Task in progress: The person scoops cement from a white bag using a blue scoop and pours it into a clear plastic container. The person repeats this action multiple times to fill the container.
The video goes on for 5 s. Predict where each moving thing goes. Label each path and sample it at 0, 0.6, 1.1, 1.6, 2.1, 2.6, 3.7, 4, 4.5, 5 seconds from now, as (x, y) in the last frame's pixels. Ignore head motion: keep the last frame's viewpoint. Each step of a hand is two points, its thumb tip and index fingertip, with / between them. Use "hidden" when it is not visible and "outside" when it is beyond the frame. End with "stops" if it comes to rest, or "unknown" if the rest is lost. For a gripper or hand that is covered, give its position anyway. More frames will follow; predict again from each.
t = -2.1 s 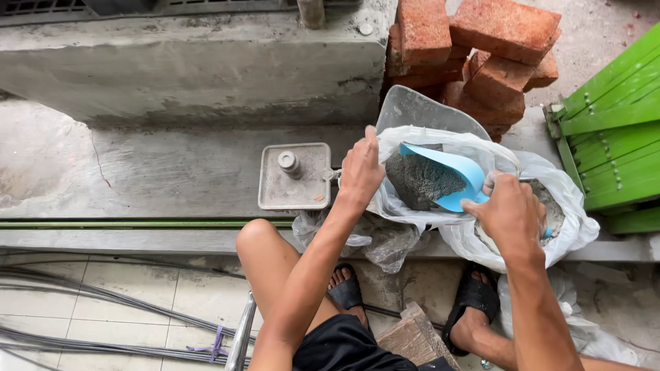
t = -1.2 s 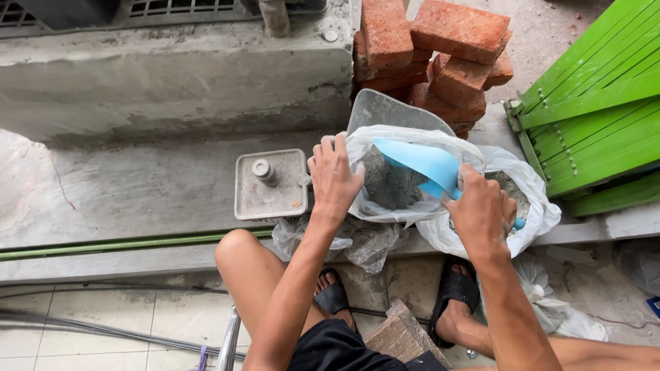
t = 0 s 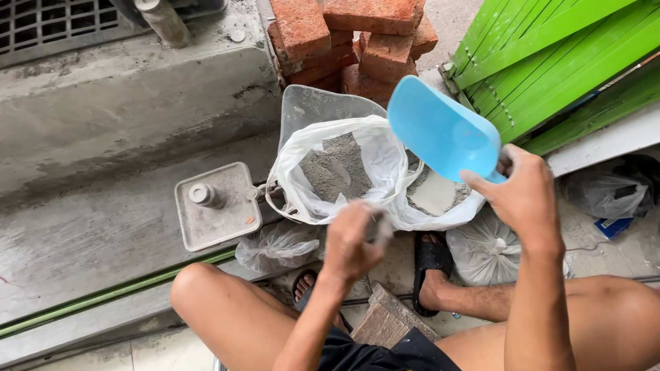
blue plastic scoop: (450, 134) (484, 197) (457, 189) (437, 195) (420, 192) (432, 197) (488, 158) (425, 166) (381, 165) (377, 164)
white plastic bag: (338, 171) (338, 171) (338, 171) (338, 171) (338, 171) (338, 171) (338, 171) (338, 171) (357, 164) (355, 164)
white plastic bag: (435, 192) (435, 192) (462, 164) (457, 161) (462, 163) (461, 169) (436, 193) stops
left hand: (386, 216)/(388, 216) (433, 214)/(431, 204) (412, 196)/(402, 175) (416, 180)/(409, 157) (418, 171)/(409, 159) (434, 202)/(419, 183) (382, 175)/(386, 162) (328, 177)/(332, 165) (301, 187)/(297, 176) (309, 194)/(289, 174)
right hand: (465, 178)/(495, 181) (492, 213)/(508, 215) (451, 209)/(467, 206) (432, 212)/(450, 212) (420, 206)/(432, 214) (432, 213)/(441, 222) (515, 176)/(522, 201) (440, 199)/(466, 202) (389, 200)/(413, 185) (387, 195)/(405, 182)

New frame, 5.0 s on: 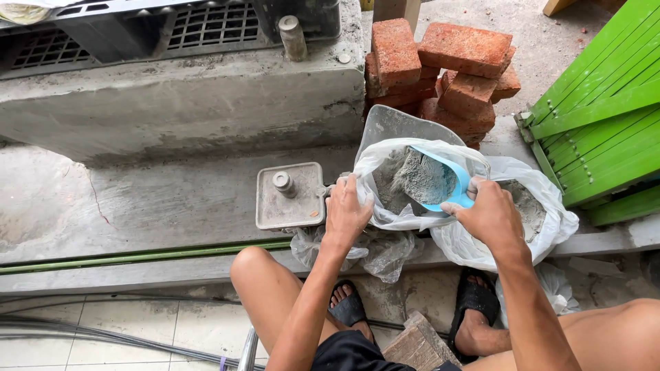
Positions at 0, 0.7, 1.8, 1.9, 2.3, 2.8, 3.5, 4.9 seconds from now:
blue plastic scoop: (441, 181) (437, 179) (438, 176) (437, 177) (434, 173) (427, 174) (485, 167) (524, 230)
left hand: (370, 198)/(356, 177) (368, 195)/(360, 182) (368, 188)/(356, 179) (367, 189)/(356, 175) (364, 192)/(358, 181) (363, 192)/(359, 189) (376, 188)/(359, 166) (479, 247)/(459, 215)
right hand: (446, 211)/(465, 203) (441, 209)/(468, 208) (442, 209)/(468, 209) (440, 210)/(467, 209) (441, 207)/(463, 206) (447, 207)/(460, 205) (510, 202)/(527, 204) (527, 254)/(536, 252)

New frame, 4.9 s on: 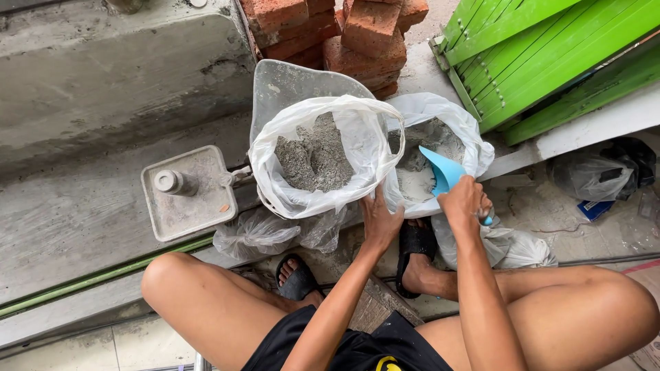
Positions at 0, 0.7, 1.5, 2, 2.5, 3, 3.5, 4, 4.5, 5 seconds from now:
blue plastic scoop: (445, 173) (429, 182) (407, 181) (405, 179) (415, 174) (433, 165) (466, 144) (430, 111) (345, 150) (348, 153)
white plastic bag: (433, 151) (429, 153) (432, 151) (441, 155) (447, 157) (444, 157) (423, 164) stops
left hand: (404, 204)/(381, 173) (401, 198)/(373, 174) (408, 207)/(374, 186) (391, 203)/(378, 193) (382, 190)/(375, 189) (401, 217)/(387, 194) (352, 199)/(354, 192) (313, 161)/(312, 146) (275, 163)/(274, 157) (275, 166)/(275, 149)
right hand: (450, 198)/(458, 192) (436, 205)/(441, 205) (411, 198)/(413, 202) (406, 194)/(407, 197) (415, 195)/(415, 198) (438, 193)/(439, 196) (469, 171)/(474, 177) (449, 152)/(456, 157) (368, 181)/(381, 182) (368, 184)/(396, 188)

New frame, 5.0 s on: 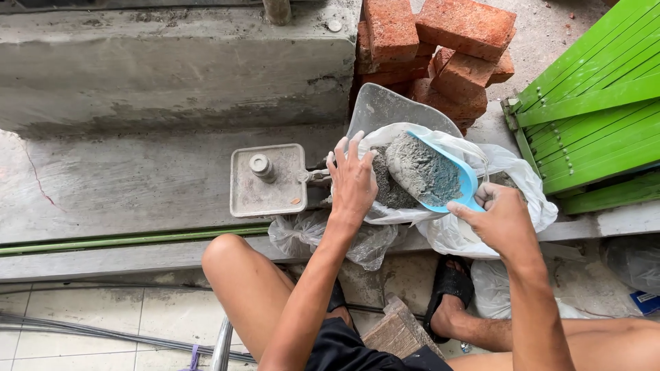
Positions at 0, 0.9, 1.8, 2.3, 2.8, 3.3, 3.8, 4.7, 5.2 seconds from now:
blue plastic scoop: (438, 173) (436, 173) (450, 167) (446, 153) (431, 162) (476, 161) (557, 182) (520, 223) (521, 211)
white plastic bag: (495, 200) (495, 200) (495, 200) (495, 200) (495, 200) (495, 200) (495, 200) (481, 204) (493, 198)
left hand: (362, 171)/(371, 156) (358, 148)/(358, 142) (386, 108)/(376, 113) (379, 129)/(364, 131) (360, 123)/(357, 128) (382, 155)/(373, 142) (500, 234)/(500, 228) (451, 176)/(453, 169) (470, 163)/(470, 157)
right hand: (450, 205)/(479, 213) (443, 206)/(473, 212) (456, 200)/(488, 208) (456, 192)/(477, 198) (449, 199)/(465, 195) (484, 201)/(508, 208) (539, 223)/(555, 241) (522, 248)/(533, 251) (516, 234)/(525, 233)

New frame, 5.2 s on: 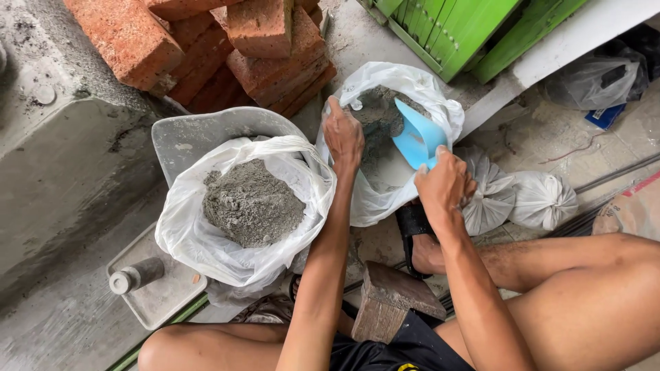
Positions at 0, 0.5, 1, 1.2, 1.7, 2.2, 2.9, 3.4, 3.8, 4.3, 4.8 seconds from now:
blue plastic scoop: (419, 138) (422, 121) (404, 138) (403, 157) (410, 154) (388, 162) (381, 158) (402, 148) (421, 142) (438, 127) (365, 168)
white plastic bag: (388, 136) (397, 132) (395, 132) (393, 133) (393, 132) (392, 135) (394, 134) (384, 163) stops
left hand: (342, 114)/(341, 106) (364, 137)/(359, 122) (357, 115)/(348, 113) (357, 123)/(325, 113) (349, 140)/(337, 147) (343, 126)/(324, 143) (369, 150)/(340, 143) (392, 168)/(390, 157) (396, 182)/(399, 169) (399, 188)/(402, 172) (299, 234)/(293, 221)
right hand: (424, 168)/(435, 158) (432, 152)/(439, 139) (411, 161)/(420, 163) (414, 170)/(425, 178) (412, 173)/(428, 169) (396, 178)/(407, 187) (393, 173)/(401, 186) (421, 172)/(426, 184) (446, 170)/(451, 181) (466, 160)/(471, 174) (396, 196)/(413, 206)

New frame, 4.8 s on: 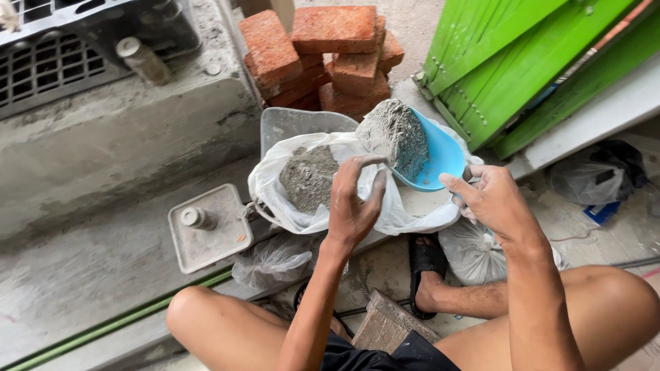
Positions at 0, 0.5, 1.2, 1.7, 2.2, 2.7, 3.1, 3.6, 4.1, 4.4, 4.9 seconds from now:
blue plastic scoop: (425, 155) (368, 171) (362, 178) (358, 178) (351, 170) (338, 169) (332, 167) (342, 163) (461, 153) (461, 195) (441, 200)
white plastic bag: (309, 183) (309, 183) (309, 183) (309, 183) (330, 174) (327, 175) (323, 174) (325, 177) (318, 175) stops
white plastic bag: (423, 196) (423, 196) (423, 196) (423, 196) (423, 196) (423, 196) (423, 196) (423, 196) (423, 196) (423, 196) (419, 174)
left hand: (382, 173)/(384, 158) (298, 190)/(297, 179) (320, 195)/(321, 186) (284, 176)/(268, 158) (276, 149)/(271, 153) (272, 148)/(268, 154) (259, 149)/(259, 155) (274, 147)/(264, 137) (423, 190)/(425, 182) (441, 178)/(452, 170) (430, 157)/(454, 141)
right hand: (443, 176)/(452, 189) (383, 198)/(405, 199) (378, 200)/(395, 195) (374, 198)/(393, 193) (368, 192)/(385, 188) (358, 196)/(373, 195) (352, 195)/(369, 195) (374, 196)/(379, 182) (468, 193)/(489, 201) (462, 222)/(471, 229) (443, 224)/(441, 232)

